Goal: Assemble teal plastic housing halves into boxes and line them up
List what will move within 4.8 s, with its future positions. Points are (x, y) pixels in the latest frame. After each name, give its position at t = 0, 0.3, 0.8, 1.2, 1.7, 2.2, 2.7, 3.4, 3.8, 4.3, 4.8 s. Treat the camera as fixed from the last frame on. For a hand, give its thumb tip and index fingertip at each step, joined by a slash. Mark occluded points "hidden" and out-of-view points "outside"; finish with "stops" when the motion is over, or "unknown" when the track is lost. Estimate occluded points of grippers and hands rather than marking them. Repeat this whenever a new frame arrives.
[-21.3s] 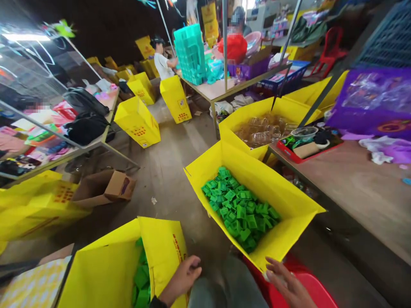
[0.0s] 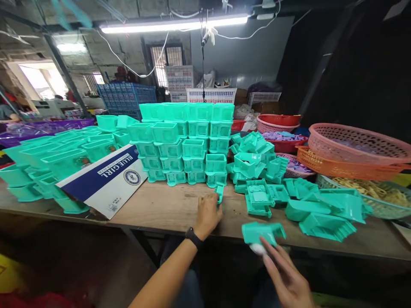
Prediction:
shallow teal plastic housing half: (220, 193) (191, 219) (192, 216) (199, 213) stops
deep teal plastic housing half: (262, 234) (234, 211) (232, 209) (217, 207) (214, 206) (210, 214) stops
left hand: (218, 206)/(220, 201) (185, 208)/(193, 208) (202, 232)/(187, 197) (211, 230)/(196, 195) (209, 230)/(194, 192) (208, 233)/(195, 195) (207, 234)/(195, 197) (209, 232)/(196, 197) stops
right hand: (257, 253)/(251, 238) (218, 223)/(217, 210) (236, 204)/(235, 192) (219, 206)/(224, 212) (213, 220)/(214, 187) (211, 234)/(209, 198) (214, 234)/(208, 200) (211, 235)/(206, 197) (207, 236)/(205, 196) stops

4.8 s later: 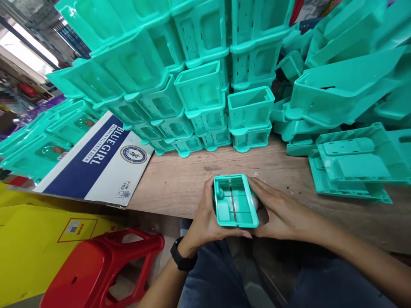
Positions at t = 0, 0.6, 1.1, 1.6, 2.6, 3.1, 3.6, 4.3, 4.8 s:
shallow teal plastic housing half: (224, 202) (224, 203) (220, 201) (219, 201) (221, 198) (222, 195) (242, 219) (243, 214) (241, 217)
deep teal plastic housing half: (244, 200) (244, 201) (240, 205) (239, 204) (237, 200) (238, 197) (234, 201) stops
left hand: (254, 241)/(220, 175) (254, 241)/(220, 175) (247, 247)/(221, 171) (249, 254)/(221, 174) (253, 235)/(220, 181) (246, 232)/(223, 179) (244, 251)/(227, 196) (250, 233)/(221, 192) (245, 230)/(225, 198)
right hand: (245, 231)/(232, 173) (244, 228)/(232, 172) (237, 227)/(238, 178) (232, 223)/(237, 182) unknown

